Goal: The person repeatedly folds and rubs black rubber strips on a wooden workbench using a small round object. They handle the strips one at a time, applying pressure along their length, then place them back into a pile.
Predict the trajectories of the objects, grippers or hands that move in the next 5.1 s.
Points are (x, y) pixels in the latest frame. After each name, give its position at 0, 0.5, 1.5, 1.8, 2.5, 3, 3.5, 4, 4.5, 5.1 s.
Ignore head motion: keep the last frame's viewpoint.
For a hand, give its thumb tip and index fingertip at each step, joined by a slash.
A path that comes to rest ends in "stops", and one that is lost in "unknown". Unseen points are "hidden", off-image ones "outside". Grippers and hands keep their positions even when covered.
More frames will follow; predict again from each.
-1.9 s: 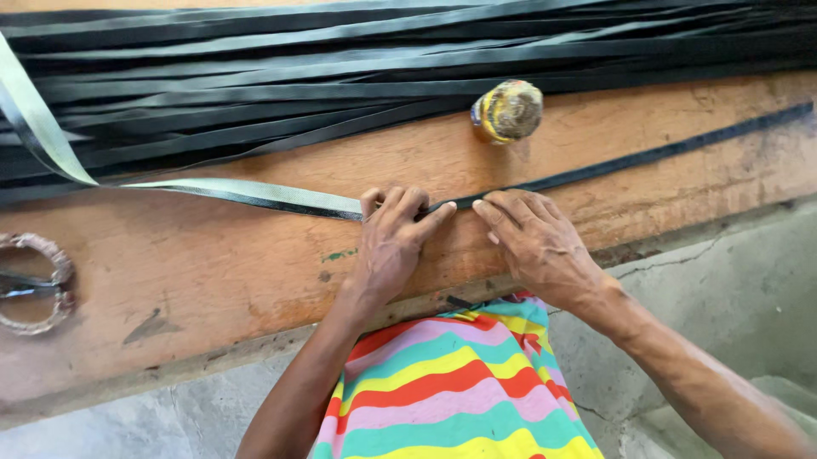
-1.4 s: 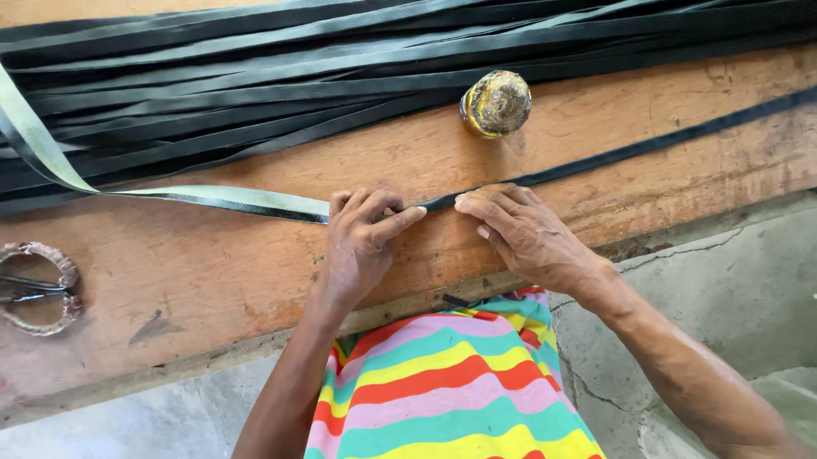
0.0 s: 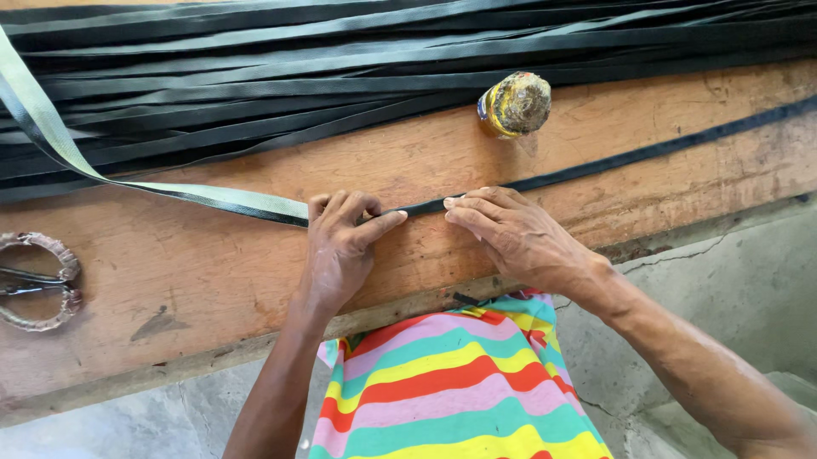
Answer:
long black rubber strip with pale underside and red tip: (425, 208) (408, 213) (381, 220) (369, 225) (372, 224) (466, 202) (460, 202) (446, 203) (429, 206) (399, 211)
left hand: (365, 235)/(402, 217) (372, 238)/(400, 215) (336, 246)/(371, 225) (310, 255)/(344, 236) (333, 248)/(365, 232) (420, 217)/(455, 200) (409, 222)/(444, 211) (397, 221)/(437, 208) (368, 231)/(409, 216) (347, 231)/(384, 217)
right hand: (480, 240)/(451, 215) (450, 256)/(429, 231) (426, 263)/(399, 239) (425, 255)/(397, 237) (417, 250)/(388, 224) (501, 217)/(481, 196) (499, 222)/(481, 197) (486, 242)/(465, 220) (485, 242)/(454, 218) (451, 253)/(427, 228)

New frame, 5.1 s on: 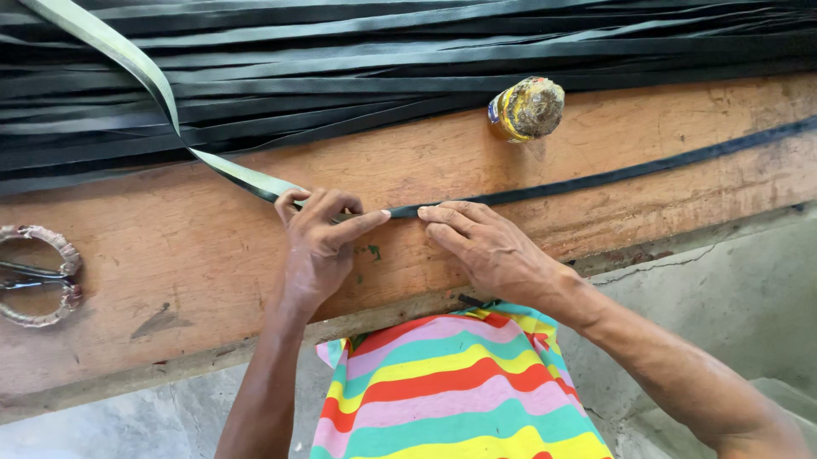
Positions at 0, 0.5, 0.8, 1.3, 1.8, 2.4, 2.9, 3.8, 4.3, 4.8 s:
long black rubber strip with pale underside and red tip: (405, 212) (400, 213) (390, 213) (474, 198) (457, 202) (441, 200) (425, 206) (398, 211) (393, 211) (482, 195)
left hand: (350, 230)/(389, 217) (341, 239)/(378, 223) (343, 238)/(380, 221) (428, 222)/(460, 205) (391, 221)/(435, 208) (393, 226)/(430, 207) (369, 232)/(405, 216) (345, 235)/(379, 219) (348, 237)/(379, 219) (441, 222)/(470, 203)
right hand: (455, 256)/(432, 230) (447, 253)/(421, 224) (426, 248)/(401, 216) (511, 235)/(486, 213) (508, 235)/(489, 215) (472, 249)/(455, 224) (478, 242)/(456, 223) (436, 246)/(426, 225) (420, 251)/(399, 216) (508, 230)/(488, 208)

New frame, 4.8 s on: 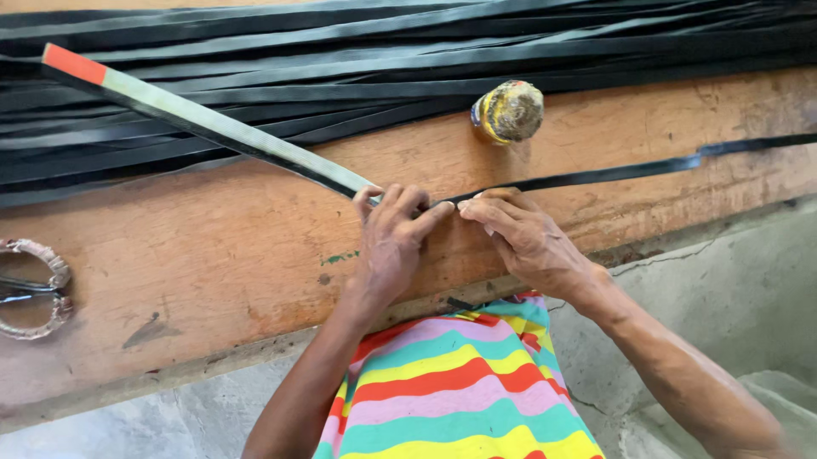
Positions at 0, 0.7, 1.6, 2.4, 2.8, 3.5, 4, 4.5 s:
long black rubber strip with pale underside and red tip: (460, 199) (444, 207) (413, 211) (387, 219) (383, 220) (430, 208) (422, 214) (407, 215)
left hand: (422, 227)/(448, 208) (385, 234)/(423, 217) (361, 237)/(394, 221) (337, 249)/(367, 230) (339, 252)/(371, 230) (377, 236)/(411, 218) (375, 239)/(413, 220) (355, 250)/(387, 226)
right hand: (487, 232)/(464, 212) (482, 233)/(464, 212) (463, 248)/(434, 223) (444, 254)/(414, 231) (434, 251)/(387, 221) (471, 230)/(448, 211) (464, 244)/(433, 213) (456, 235)/(424, 209)

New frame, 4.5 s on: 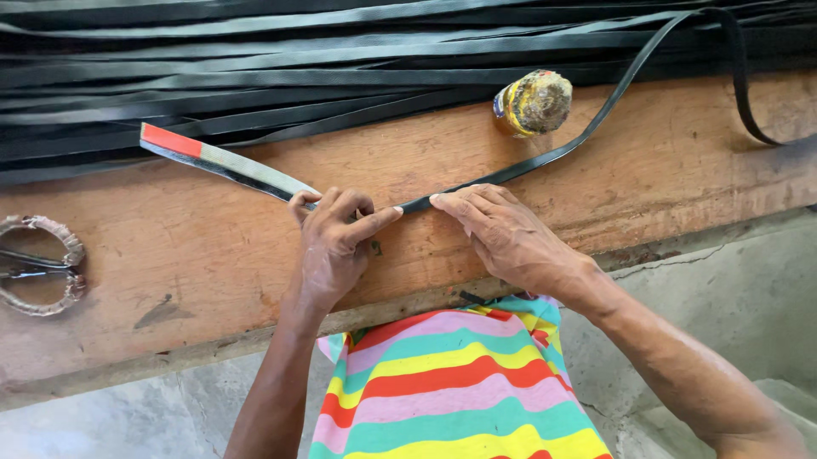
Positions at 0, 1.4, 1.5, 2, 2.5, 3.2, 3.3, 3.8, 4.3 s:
long black rubber strip with pale underside and red tip: (417, 204) (485, 186) (508, 183) (572, 181) (564, 181) (547, 182) stops
left hand: (362, 237)/(397, 215) (343, 241)/(380, 220) (364, 237)/(397, 218) (415, 221)/(455, 206) (394, 227)/(438, 210) (373, 229)/(416, 209) (374, 228)/(415, 209) (375, 228)/(412, 210) (359, 230)/(396, 212)
right hand: (467, 228)/(436, 199) (427, 248)/(395, 216) (446, 243)/(417, 212) (506, 232)/(484, 198) (499, 234)/(478, 201) (488, 244)/(461, 221) (491, 245)/(459, 221) (466, 247)/(433, 211) (465, 252)/(437, 226)

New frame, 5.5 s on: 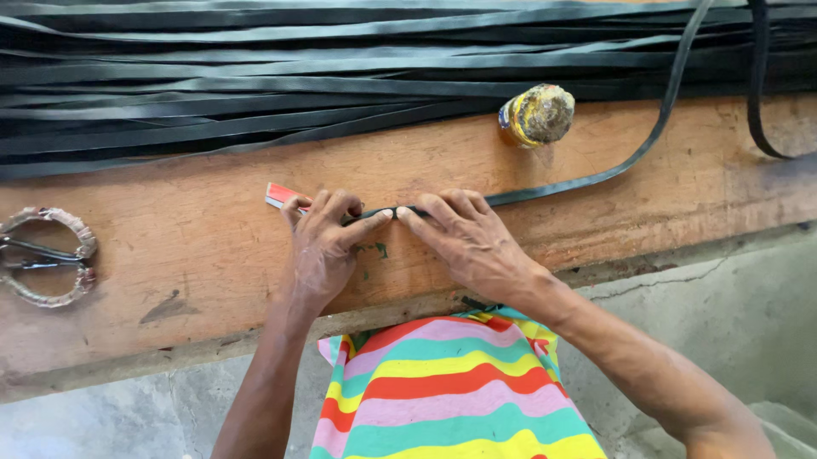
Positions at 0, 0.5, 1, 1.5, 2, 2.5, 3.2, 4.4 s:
long black rubber strip with pale underside and red tip: (543, 191) (611, 187) (614, 188) (614, 187) (604, 187) (600, 188) (588, 188) (589, 188)
left hand: (350, 235)/(389, 216) (397, 231)/(436, 212) (387, 228)/(428, 217) (390, 232)/(428, 215) (366, 235)/(402, 217) (368, 235)/(398, 215) (348, 237)/(379, 219) (345, 227)/(357, 217)
right hand: (440, 244)/(403, 209) (490, 230)/(466, 207) (495, 233)/(468, 211) (465, 251)/(445, 224) (473, 248)/(446, 228) (446, 250)/(426, 226) (448, 248)/(397, 213) (422, 248)/(374, 212)

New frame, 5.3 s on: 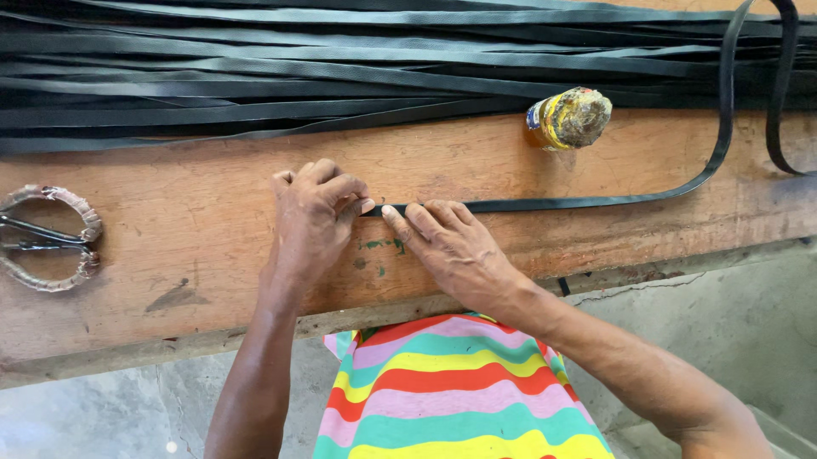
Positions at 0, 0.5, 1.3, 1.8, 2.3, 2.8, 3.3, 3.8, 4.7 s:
long black rubber strip with pale underside and red tip: (619, 200) (654, 215) (613, 220) (613, 220) (613, 220) (613, 220) (620, 222) (660, 234) (573, 235)
small round pounder wrapped in yellow tape: (569, 119) (569, 119) (447, 218) (436, 201) (421, 218) (419, 175) (486, 232) (448, 241) (482, 244)
left hand: (366, 202)/(365, 199) (383, 229)/(385, 202) (491, 294)/(492, 270) (485, 295)/(488, 272) (488, 292)/(493, 274) (463, 312)/(478, 289) (361, 235)/(348, 233) (409, 238)/(406, 225) (374, 231)/(366, 220)
right hand: (426, 251)/(388, 209) (497, 235)/(530, 200) (432, 241)/(436, 188) (423, 232)/(423, 175) (411, 236)/(395, 183) (382, 218)/(401, 150) (462, 250)/(491, 206) (453, 257)/(480, 214) (468, 259)/(494, 215)

